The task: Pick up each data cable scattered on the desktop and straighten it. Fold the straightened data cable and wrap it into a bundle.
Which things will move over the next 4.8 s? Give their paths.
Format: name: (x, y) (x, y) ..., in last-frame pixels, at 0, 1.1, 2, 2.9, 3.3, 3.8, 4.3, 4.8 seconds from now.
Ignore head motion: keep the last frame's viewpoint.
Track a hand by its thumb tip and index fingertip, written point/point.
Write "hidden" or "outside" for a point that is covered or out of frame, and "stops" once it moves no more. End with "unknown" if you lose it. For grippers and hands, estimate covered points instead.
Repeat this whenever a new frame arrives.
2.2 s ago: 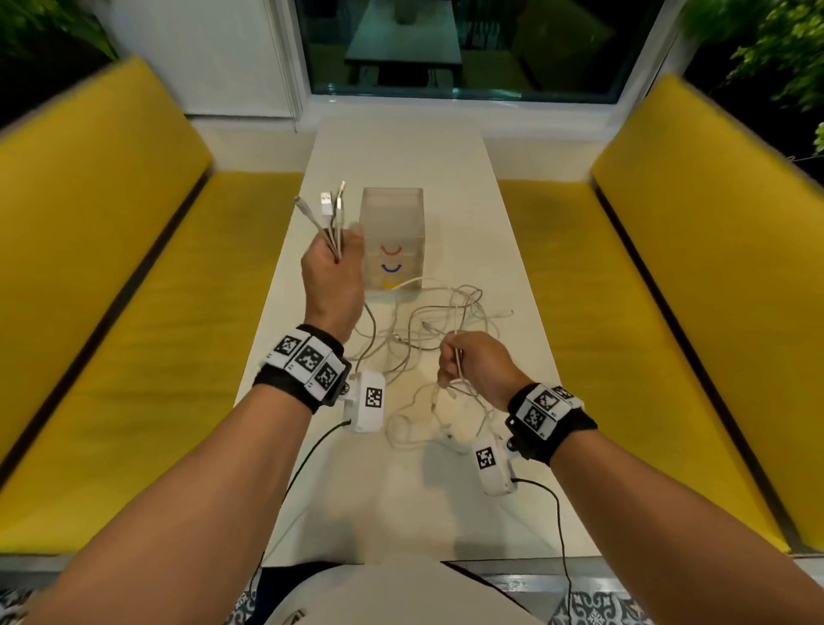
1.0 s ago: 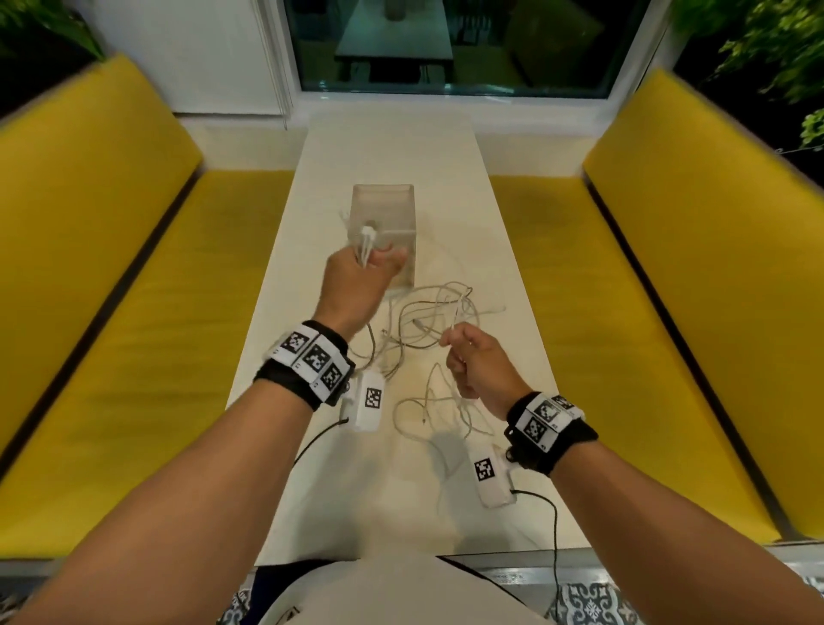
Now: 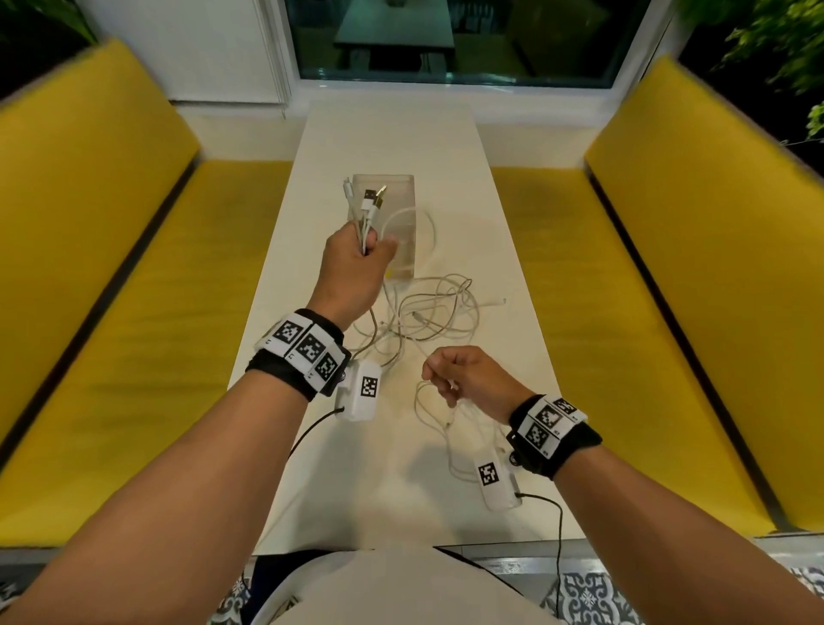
bunch of white data cables: (409, 320) (416, 321) (429, 318) (420, 298) (418, 308) (398, 318) (392, 312) (423, 331)
left hand: (386, 240)/(370, 251) (376, 261)/(375, 272) (401, 265)/(408, 283) (414, 269)/(427, 289) (386, 259)/(403, 284) (302, 217)/(320, 245) (291, 202)/(305, 236) (411, 249)/(421, 279)
right hand: (429, 360)/(427, 380) (461, 406)/(449, 398) (459, 278)/(456, 279) (422, 275)/(430, 296) (406, 316)/(419, 336) (444, 376)/(477, 384) (505, 338)/(515, 341) (396, 286)/(395, 266)

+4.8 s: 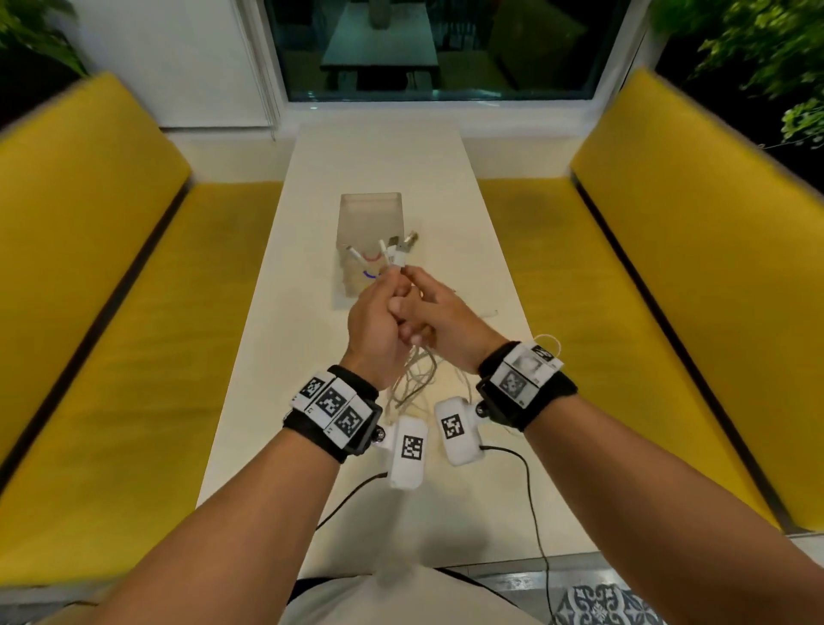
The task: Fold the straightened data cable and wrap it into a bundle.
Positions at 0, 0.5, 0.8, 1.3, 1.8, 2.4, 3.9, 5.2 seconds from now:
bunch of white data cables: (412, 350) (401, 314) (406, 306) (375, 305) (370, 317) (378, 319) (371, 356) (380, 333)
left hand: (397, 270)/(407, 300) (331, 224)/(330, 254) (305, 206)/(309, 239) (230, 230)/(238, 258) (221, 262)/(221, 285) (346, 255)/(348, 278) (315, 269)/(323, 291) (394, 286)/(374, 327)
right hand: (383, 308)/(382, 287) (417, 345)/(444, 357) (441, 332)/(453, 346) (484, 334)/(491, 343) (508, 355)/(522, 354) (363, 341)/(355, 293) (413, 356)/(441, 380) (385, 319)/(433, 318)

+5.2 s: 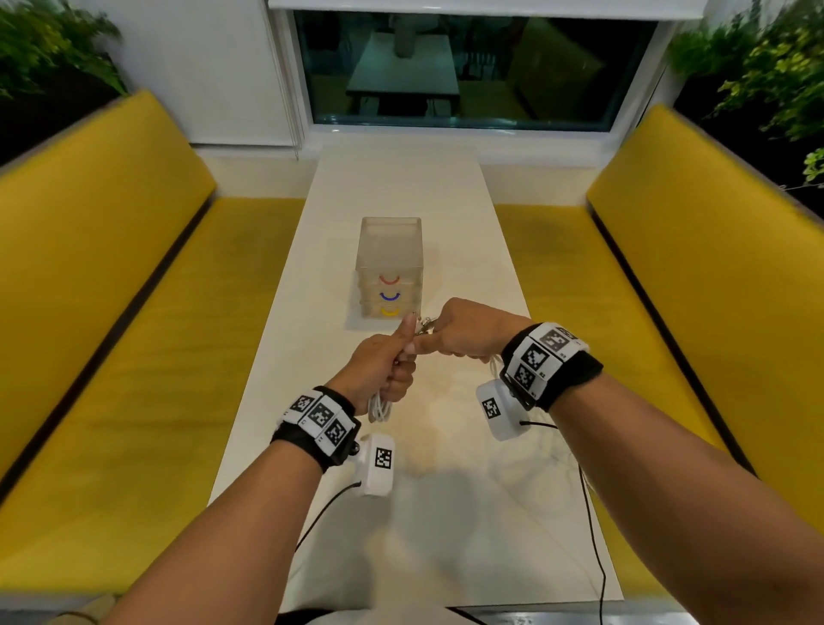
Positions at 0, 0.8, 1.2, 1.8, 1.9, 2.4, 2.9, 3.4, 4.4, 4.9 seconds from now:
bunch of white data cables: (399, 361) (379, 323) (391, 333) (391, 352) (386, 351) (367, 368) (405, 371) (417, 371) (372, 345) (386, 339)
left hand: (415, 314)/(393, 354) (359, 310)/(366, 339) (367, 293)/(396, 321) (394, 309)/(414, 345) (375, 299)/(393, 331) (354, 292)/(352, 333) (430, 316)/(409, 356) (443, 347)/(441, 364) (375, 319)/(370, 342) (408, 302)/(397, 333)
right hand: (404, 347)/(453, 348) (429, 322)/(431, 347) (402, 347)/(399, 376) (402, 369)/(417, 401) (411, 377)/(433, 412) (426, 385)/(454, 413) (433, 352)/(437, 370) (418, 336)/(455, 354) (451, 328)/(475, 355) (404, 350)/(406, 377)

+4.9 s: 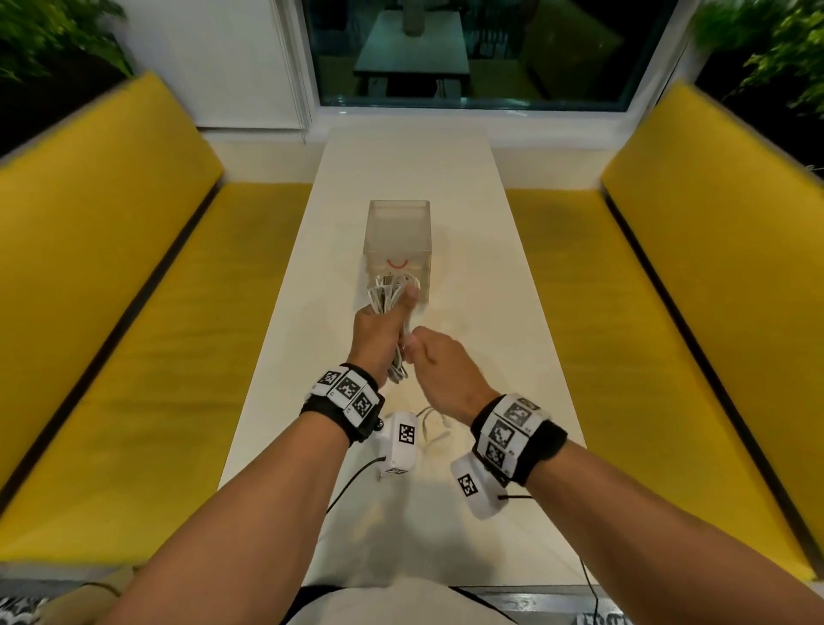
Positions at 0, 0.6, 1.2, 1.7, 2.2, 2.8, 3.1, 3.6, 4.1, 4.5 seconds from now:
bunch of white data cables: (394, 322) (394, 334) (376, 342) (425, 345) (434, 347) (414, 350) (400, 345) (396, 337) (411, 338) (397, 334)
left hand: (416, 285)/(405, 317) (411, 307)/(409, 323) (396, 295)/(389, 315) (457, 312)/(439, 335) (458, 351)/(458, 344) (438, 345)/(433, 353) (420, 344)/(412, 352) (423, 306)/(407, 337) (434, 310)/(434, 329) (413, 316)/(416, 327)
right hand: (411, 334)/(413, 360) (404, 371)/(426, 398) (439, 396)/(471, 403) (444, 348)/(464, 364) (443, 337)/(461, 356) (456, 330)/(477, 361) (470, 341)/(490, 362) (449, 321)/(433, 336) (428, 341)/(415, 355) (418, 361)/(408, 350)

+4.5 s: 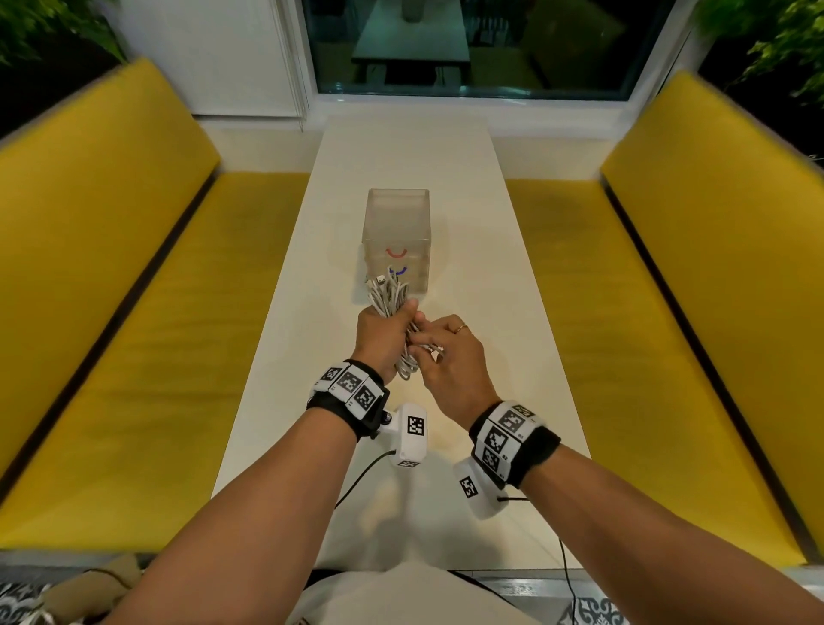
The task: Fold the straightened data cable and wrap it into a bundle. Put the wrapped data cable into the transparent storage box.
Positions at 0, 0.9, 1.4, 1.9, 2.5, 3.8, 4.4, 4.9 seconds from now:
bunch of white data cables: (397, 322) (375, 313) (407, 344) (396, 330) (417, 339) (424, 344) (415, 323) (358, 260)
left hand: (413, 304)/(415, 315) (371, 267)/(379, 309) (403, 292)/(418, 328) (426, 314)/(418, 331) (429, 318)/(437, 326) (440, 339)/(438, 360) (424, 328)/(426, 335) (368, 262)/(360, 282)
right hand: (417, 348)/(408, 338) (428, 341)/(418, 391) (430, 331)/(421, 358) (407, 381)/(401, 319) (397, 312)/(416, 294) (432, 314)/(428, 289) (413, 302)/(414, 286) (408, 267)/(402, 269)

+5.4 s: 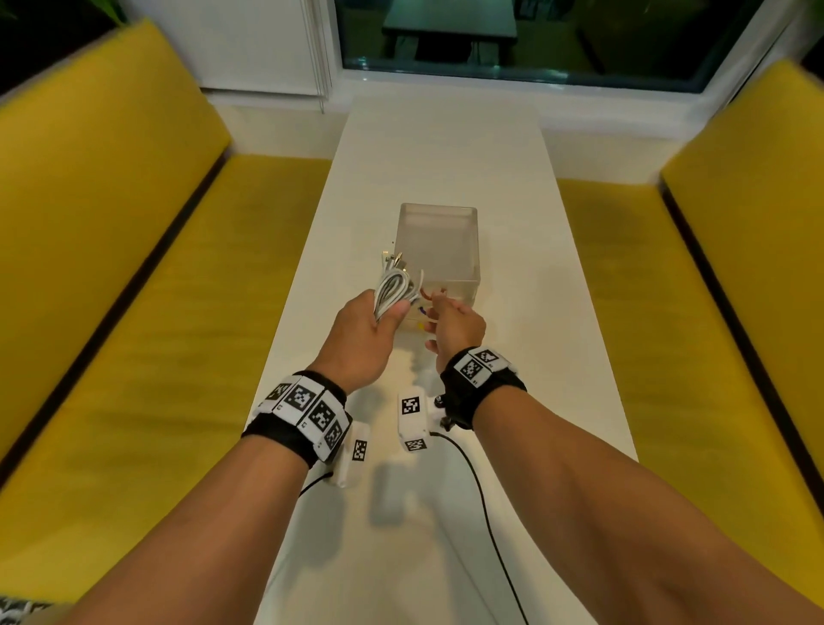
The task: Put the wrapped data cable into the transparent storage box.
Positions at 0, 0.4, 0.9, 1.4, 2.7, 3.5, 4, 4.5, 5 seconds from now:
bunch of white data cables: (391, 294) (423, 295) (443, 308) (455, 299) (453, 307) stops
transparent drawer with red handle: (436, 278) (443, 307) (444, 316) (445, 312) stops
left hand: (403, 299)/(395, 316) (433, 308)/(415, 307) (439, 315)/(425, 312) (463, 310)/(432, 278) (445, 321)/(443, 293) (441, 321)/(440, 295) (443, 300)/(441, 292) (432, 321)/(438, 312) (409, 324)/(425, 322)
right hand: (436, 297)/(432, 303) (441, 336)/(433, 347) (438, 349)/(433, 362) (440, 351)/(437, 358) (444, 342)/(440, 349) (442, 337)/(438, 348) (441, 340)/(438, 349) (447, 341)/(439, 351) (445, 346)/(436, 349)

